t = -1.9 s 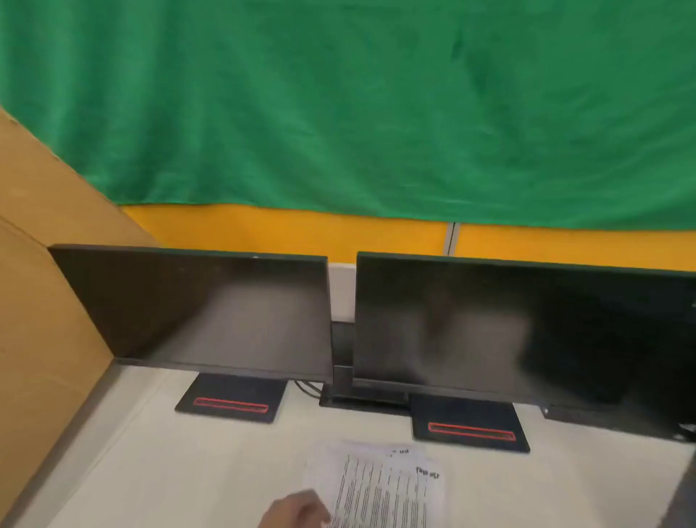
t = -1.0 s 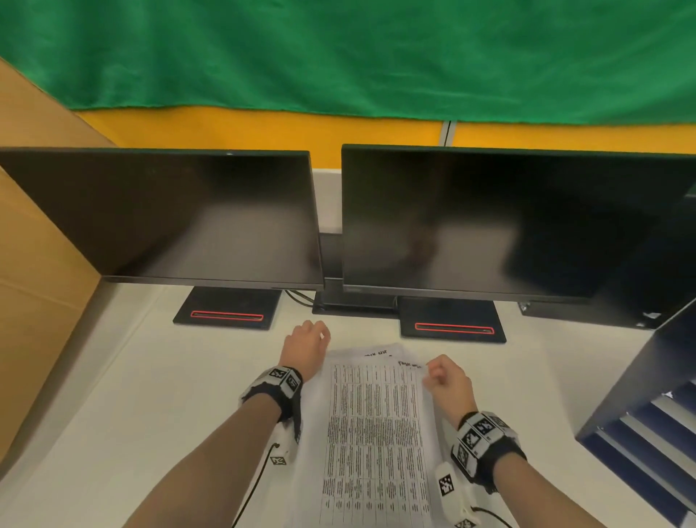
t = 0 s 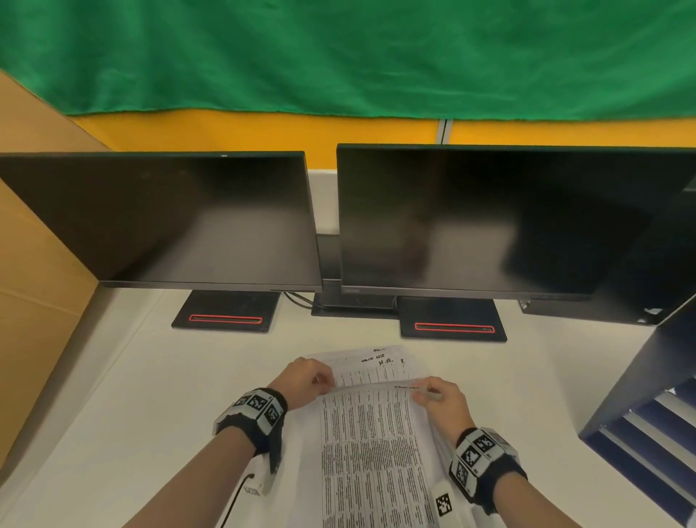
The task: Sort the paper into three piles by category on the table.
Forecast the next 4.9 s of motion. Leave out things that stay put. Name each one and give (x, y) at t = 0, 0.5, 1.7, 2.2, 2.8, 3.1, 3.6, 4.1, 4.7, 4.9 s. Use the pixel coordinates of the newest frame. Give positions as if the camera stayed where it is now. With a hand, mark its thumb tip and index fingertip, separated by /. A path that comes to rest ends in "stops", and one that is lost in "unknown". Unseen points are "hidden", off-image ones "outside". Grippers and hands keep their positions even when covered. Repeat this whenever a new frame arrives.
printed sheet marked Task List: (368, 463) (368, 461) (368, 466) (369, 460) (426, 476) (405, 379) (405, 380) (282, 495) hidden hidden
printed sheet marked Task List: (364, 360) (369, 361) (371, 370) (361, 316) (354, 450) (366, 456) (361, 457) (249, 437) (178, 454) (178, 454)
left hand: (331, 383)/(334, 385) (340, 374)/(339, 373) (343, 379)/(339, 366) (307, 277)/(315, 270) (350, 367)/(352, 368) (362, 376)/(366, 374) (355, 381)/(356, 382) (207, 374)/(225, 366) (274, 355)/(281, 343) (335, 366)/(339, 361)
right hand: (413, 395)/(410, 393) (409, 397)/(403, 393) (407, 396)/(403, 393) (410, 386)/(423, 399) (417, 383)/(409, 385) (420, 384)/(407, 386) (433, 367)/(404, 381) (410, 401)/(404, 391) (418, 401)/(408, 403) (411, 399)/(404, 399)

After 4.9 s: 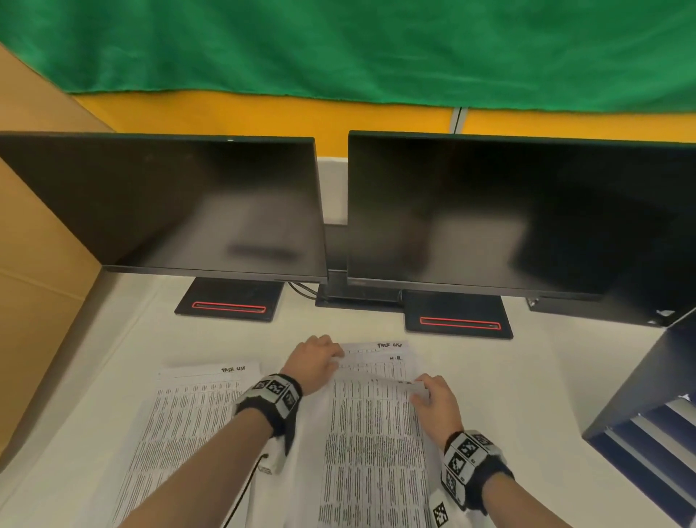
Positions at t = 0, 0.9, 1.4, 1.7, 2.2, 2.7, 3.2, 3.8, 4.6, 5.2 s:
printed sheets marked H.R.: (378, 361) (378, 361) (378, 361) (381, 376) (380, 369) (374, 369) (370, 372) (379, 373) (496, 444) (520, 434)
left hand: (338, 358)/(342, 353) (337, 360)/(340, 361) (343, 375)/(355, 375) (349, 393)/(351, 393) (346, 392)/(349, 394) (345, 387)/(350, 386) (337, 389)/(346, 388) (351, 390)/(352, 387) (341, 389)/(343, 386) (348, 374)/(347, 370)
right hand: (414, 394)/(407, 393) (415, 388)/(417, 383) (405, 377)/(400, 394) (398, 390)/(406, 380) (412, 370)/(407, 371) (394, 377)/(404, 381) (380, 390)/(396, 391) (397, 379)/(398, 370) (520, 384)/(548, 353) (381, 385)/(382, 384)

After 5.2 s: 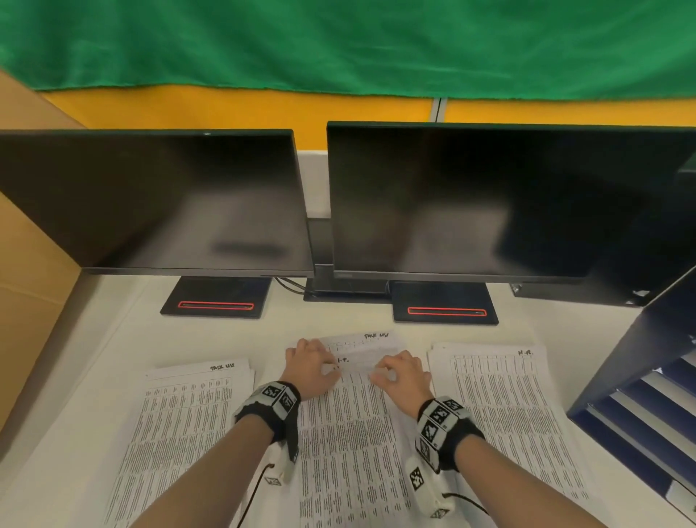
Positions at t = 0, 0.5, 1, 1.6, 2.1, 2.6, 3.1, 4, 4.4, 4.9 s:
printed sheet marked I.T.: (348, 441) (351, 443) (354, 446) (354, 445) (349, 404) (262, 336) (260, 325) (252, 324) stops
printed sheet marked Admin: hidden hidden hidden hidden hidden (359, 421) (356, 417) (359, 438) (365, 435) (372, 445)
left hand: (339, 366)/(338, 362) (327, 374)/(332, 371) (335, 372)/(329, 374) (299, 364)/(307, 359) (312, 386)/(295, 375) (216, 353)/(223, 352) (212, 324)/(196, 312) (350, 372)/(342, 381) (331, 337)/(326, 361) (316, 359)/(316, 368)
right hand: (371, 375)/(372, 374) (387, 377)/(392, 378) (393, 380)/(398, 379) (402, 393)/(395, 389) (401, 353)/(398, 333) (381, 361)/(392, 338) (396, 377)/(402, 350) (403, 379)/(410, 367) (404, 375)/(411, 385) (428, 405)/(422, 404)

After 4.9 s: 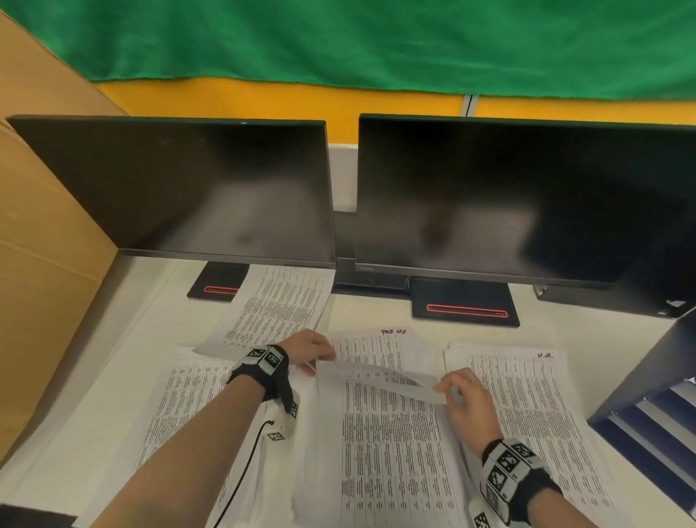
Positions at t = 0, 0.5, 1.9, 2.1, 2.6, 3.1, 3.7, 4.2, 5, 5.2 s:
printed sheet marked Admin: (386, 435) (388, 434) (413, 417) (404, 416) (402, 399) (418, 335) (411, 318) (397, 317) stops
printed sheet marked H.R.: hidden (411, 359) (476, 393) (502, 426) (531, 447) stops
printed sheet marked Task List: hidden hidden (330, 429) (330, 429) (330, 429) (330, 429) (330, 429) (330, 429) (370, 459) (378, 464)
left hand: (334, 348)/(334, 357) (337, 355)/(340, 354) (336, 353)/(343, 357) (335, 349)/(341, 353) (330, 336)/(335, 338) (333, 347)/(334, 325) (346, 371)/(351, 352) (340, 396)/(343, 355) (330, 389)/(321, 392) (336, 395)/(328, 398)
right hand: (444, 401)/(437, 399) (429, 394)/(434, 394) (501, 380)/(479, 362) (548, 374)/(527, 372) (434, 392)/(451, 394) (457, 359)/(455, 363) (447, 341)/(453, 338) (445, 326)/(461, 311) (416, 397)/(427, 385) (414, 399)/(417, 398)

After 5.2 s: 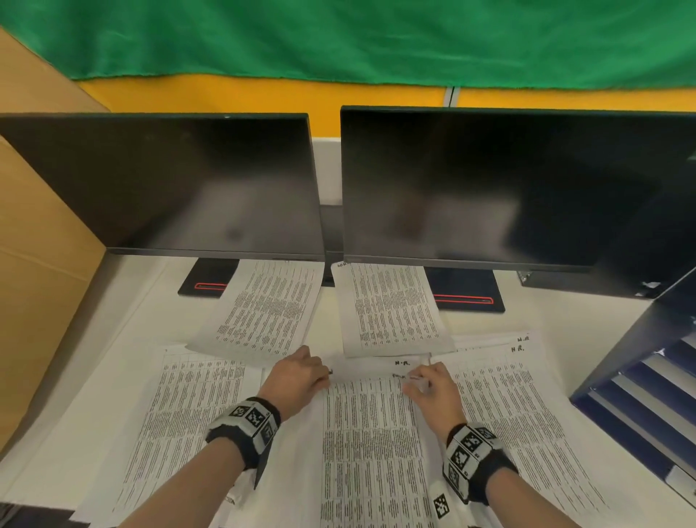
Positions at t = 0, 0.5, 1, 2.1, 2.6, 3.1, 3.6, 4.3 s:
printed sheet marked Task List: (179, 427) (179, 427) (167, 435) (158, 455) (158, 455) hidden hidden hidden
printed sheet marked Task List: (370, 446) (368, 451) (371, 452) (363, 456) (343, 434) (185, 457) (169, 433) (169, 433)
printed sheet marked Admin: hidden (341, 377) (341, 377) (341, 377) (341, 377) (341, 377) (362, 442) (374, 439)
left hand: (328, 383)/(320, 386) (305, 368)/(311, 370) (255, 377)/(222, 365) (334, 361)/(328, 364) (315, 384)/(308, 387) (138, 425)/(132, 428) (332, 376)/(339, 355) (310, 370)/(317, 369)
right hand: (403, 384)/(406, 383) (411, 402)/(407, 401) (412, 404)/(405, 393) (416, 397)/(410, 383) (408, 377)/(408, 364) (412, 387)/(419, 368) (405, 371)/(412, 375) (422, 370)/(413, 356)

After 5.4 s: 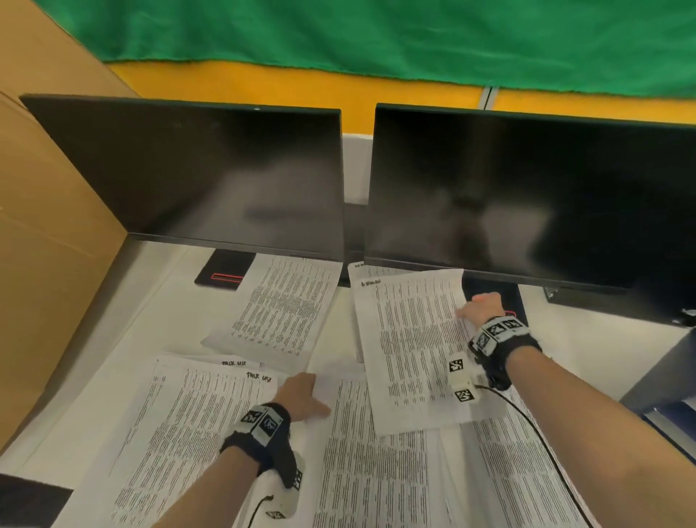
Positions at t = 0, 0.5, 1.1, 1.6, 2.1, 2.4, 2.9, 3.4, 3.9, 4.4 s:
printed sheet marked Admin: (419, 346) (401, 313) stops
printed sheet marked I.T.: (370, 463) (364, 451) (345, 415) (345, 386) (280, 318) (277, 306) (282, 307) stops
printed sheet marked H.R.: (410, 373) (410, 373) (410, 373) (410, 373) (410, 373) (410, 373) (368, 452) (414, 459) (532, 469) (544, 462)
left hand: (328, 410)/(324, 396) (313, 415)/(318, 389) (305, 363)/(307, 349) (316, 394)/(311, 379) (236, 325)/(233, 323) (222, 305)/(211, 295) (326, 375)/(339, 351) (326, 377)/(335, 357) (327, 377)/(327, 361) (331, 364)/(329, 360)
right hand: (461, 313)/(470, 305) (440, 298)/(441, 278) (414, 372)/(414, 373) (408, 365)/(410, 371) (428, 419)/(443, 404) (406, 430)/(443, 411) (420, 429)/(434, 431) (478, 423)/(479, 435) (595, 450)/(619, 441) (449, 412)/(455, 377)

